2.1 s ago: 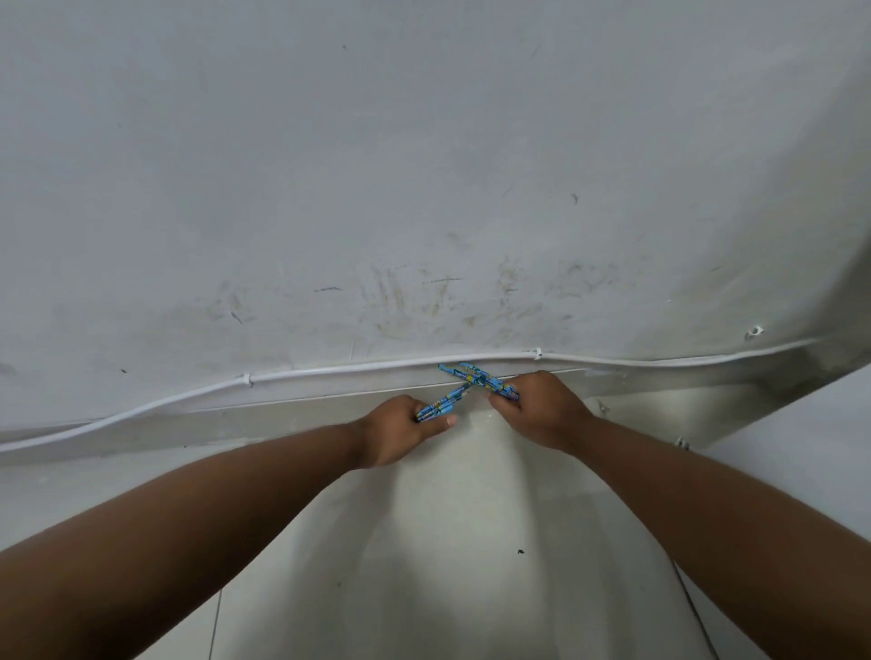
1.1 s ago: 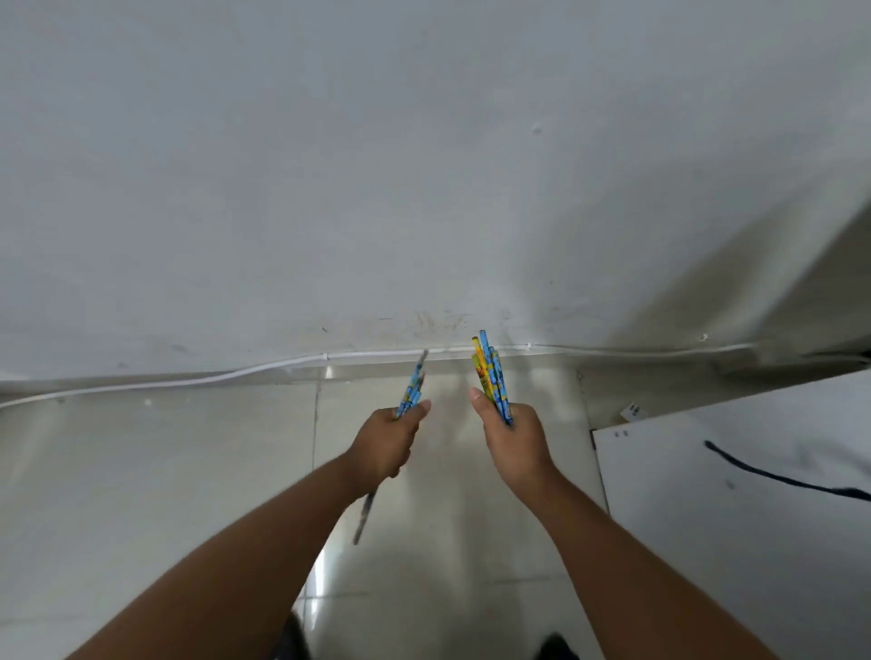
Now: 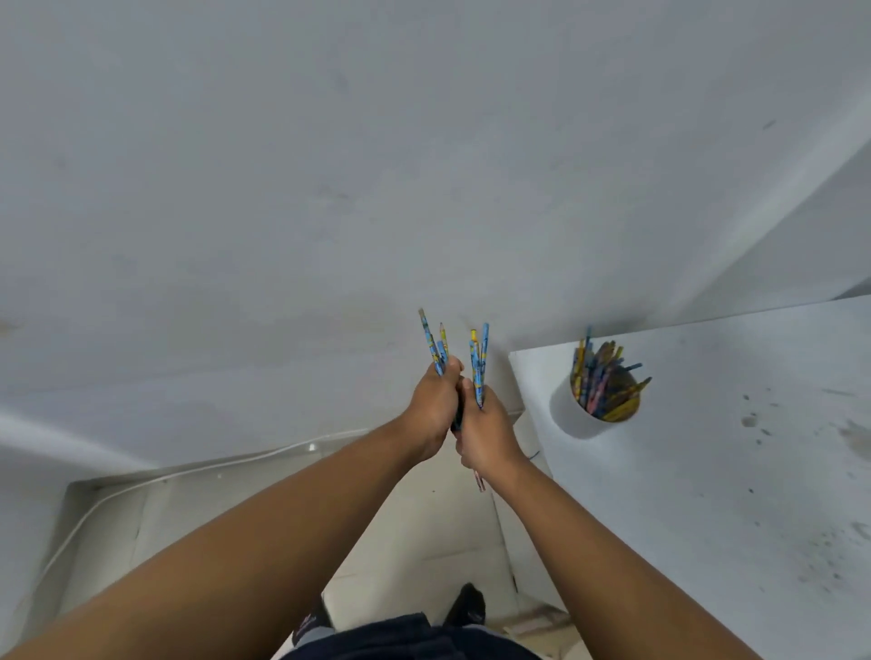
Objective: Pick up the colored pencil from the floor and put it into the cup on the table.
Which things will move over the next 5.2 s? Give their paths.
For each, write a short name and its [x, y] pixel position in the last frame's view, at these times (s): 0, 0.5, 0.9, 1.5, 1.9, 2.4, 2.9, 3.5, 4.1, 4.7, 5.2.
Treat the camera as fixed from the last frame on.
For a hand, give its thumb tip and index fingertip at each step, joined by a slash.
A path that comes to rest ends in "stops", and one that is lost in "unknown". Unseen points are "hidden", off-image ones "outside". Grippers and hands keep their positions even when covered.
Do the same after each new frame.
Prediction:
bunch of blue, pink and yellow pencils: [442, 369] [590, 324] [599, 323] [598, 336] [602, 342] [595, 355] hidden hidden hidden hidden hidden
bunch of blue and yellow pencils: [479, 382] [628, 341] [651, 340] [631, 365] [621, 364] [623, 369] hidden hidden hidden hidden hidden
blue patterned pencil: hidden hidden hidden [607, 537] [607, 537] [607, 537] [607, 537] [598, 550] [611, 557] [697, 371] hidden
left hand: [452, 359]/[466, 379] [607, 325]/[613, 322] [608, 328]/[623, 323] [610, 339]/[618, 335] [612, 341]/[611, 343] [594, 358]/[588, 356] [598, 366]/[593, 365] [600, 381]/[578, 358] [576, 388]/[558, 377] [580, 360]/[571, 374] [576, 333]/[593, 352]
right hand: [468, 379]/[456, 406] [614, 339]/[597, 331] [640, 335]/[630, 327] [617, 359]/[618, 366] [615, 358]/[612, 347] [634, 364]/[631, 342] [645, 423]/[658, 405] [601, 514]/[626, 503] [612, 520]/[631, 513] [674, 361]/[694, 342] [636, 377]/[664, 370]

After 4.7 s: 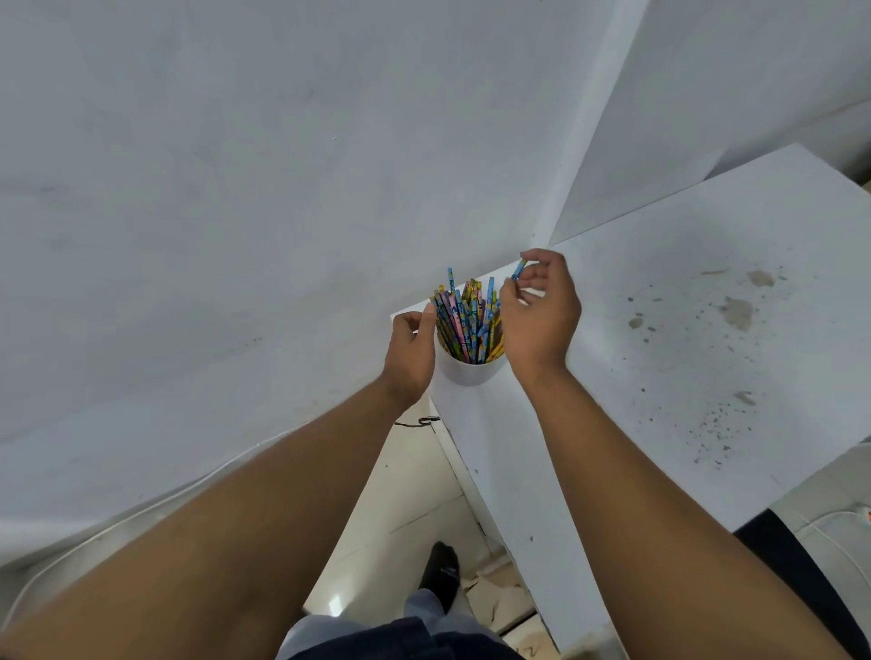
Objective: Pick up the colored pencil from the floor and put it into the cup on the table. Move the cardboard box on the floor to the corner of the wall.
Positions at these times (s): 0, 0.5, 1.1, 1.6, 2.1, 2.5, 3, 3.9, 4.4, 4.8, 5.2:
cardboard box with marker writing: [514, 619] [514, 619] [514, 619] [514, 619] [514, 619] [514, 619] [514, 619] [514, 619] [514, 619] [530, 625] outside
left hand: [430, 310]/[431, 325] [424, 281]/[451, 296] [458, 275]/[474, 270] [451, 278]/[446, 267] [429, 318]/[423, 313] [414, 419]/[412, 396] [417, 604]/[424, 575] outside/[518, 651] [516, 637]/[497, 576] [511, 640]/[502, 586] outside/[481, 652]
right hand: [513, 287]/[524, 262] [493, 312]/[527, 296] [495, 287]/[492, 271] [492, 280]/[497, 254] [493, 323]/[514, 294] [495, 430]/[526, 403] outside outside [526, 647]/outside [523, 646]/[549, 656] outside

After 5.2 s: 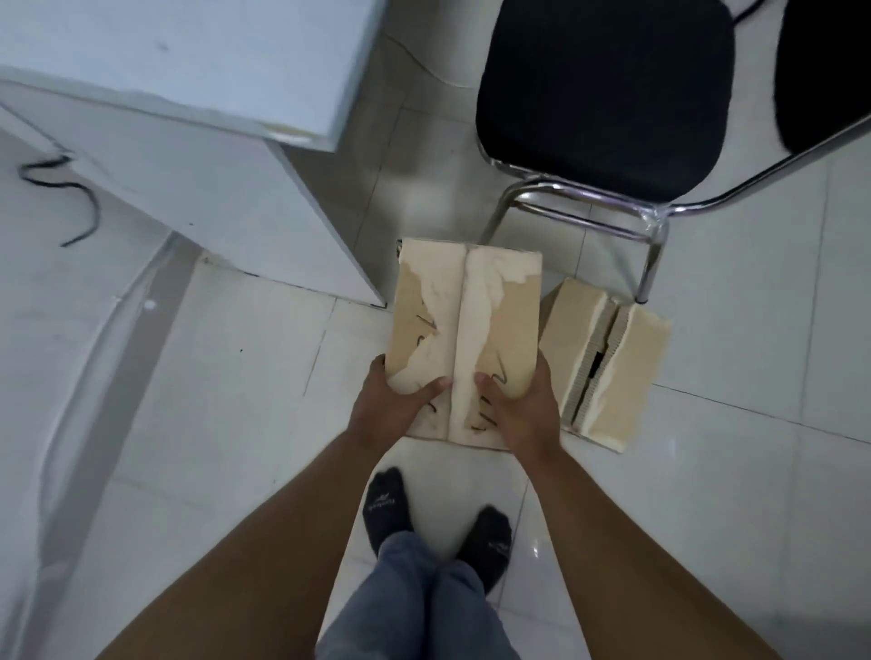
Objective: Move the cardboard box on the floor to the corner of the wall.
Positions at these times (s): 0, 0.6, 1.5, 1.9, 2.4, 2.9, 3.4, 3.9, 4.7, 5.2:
cardboard box with marker writing: [461, 343] outside hidden outside outside outside outside stops
left hand: [451, 378]/[403, 357] outside unknown
right hand: [480, 374]/[521, 347] outside unknown

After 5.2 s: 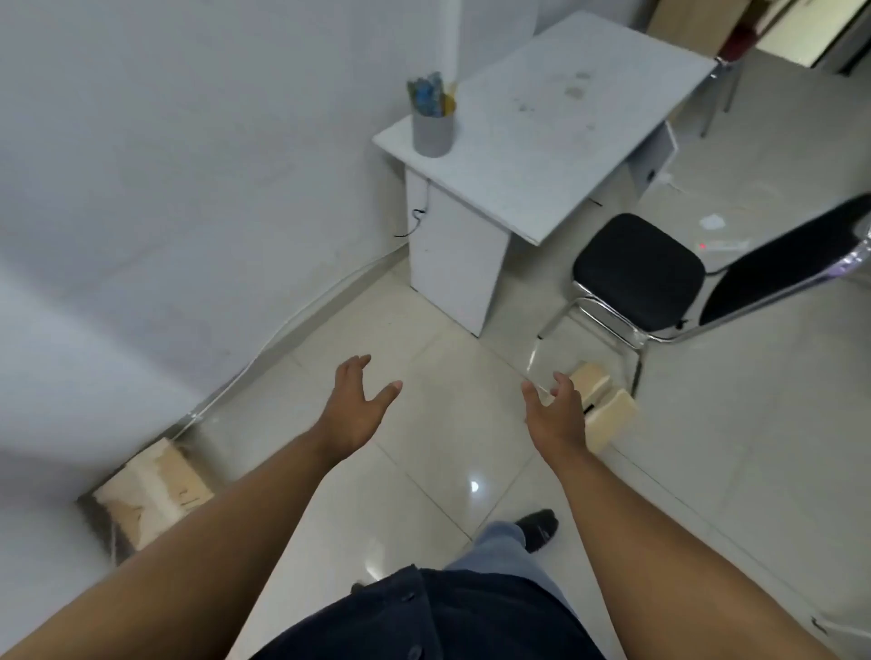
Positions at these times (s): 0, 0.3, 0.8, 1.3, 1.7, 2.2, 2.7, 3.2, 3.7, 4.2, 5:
cardboard box with torn corrugated seam: [595, 406] [595, 406] [595, 406] [595, 406] [588, 408] [605, 395] [634, 348] [510, 305] [114, 419] outside [101, 484]
left hand: [397, 380]/[367, 357] [538, 354]/[507, 336] [613, 371]/[593, 353] [583, 390]/[571, 371] [586, 402]/[568, 385] [597, 388]/[579, 370] [629, 338]/[589, 324] [489, 303]/[439, 299] [63, 431]/[5, 457] outside [80, 507]/[56, 511]
right hand: [527, 380]/[556, 373] [622, 376]/[643, 376] [667, 377]/[687, 385] [622, 405]/[643, 413] [599, 408]/[625, 419] [615, 395]/[647, 408] [652, 342]/[699, 345] [527, 294]/[582, 263] [107, 397]/[191, 321] outside/[12, 367] [100, 470]/[128, 428]

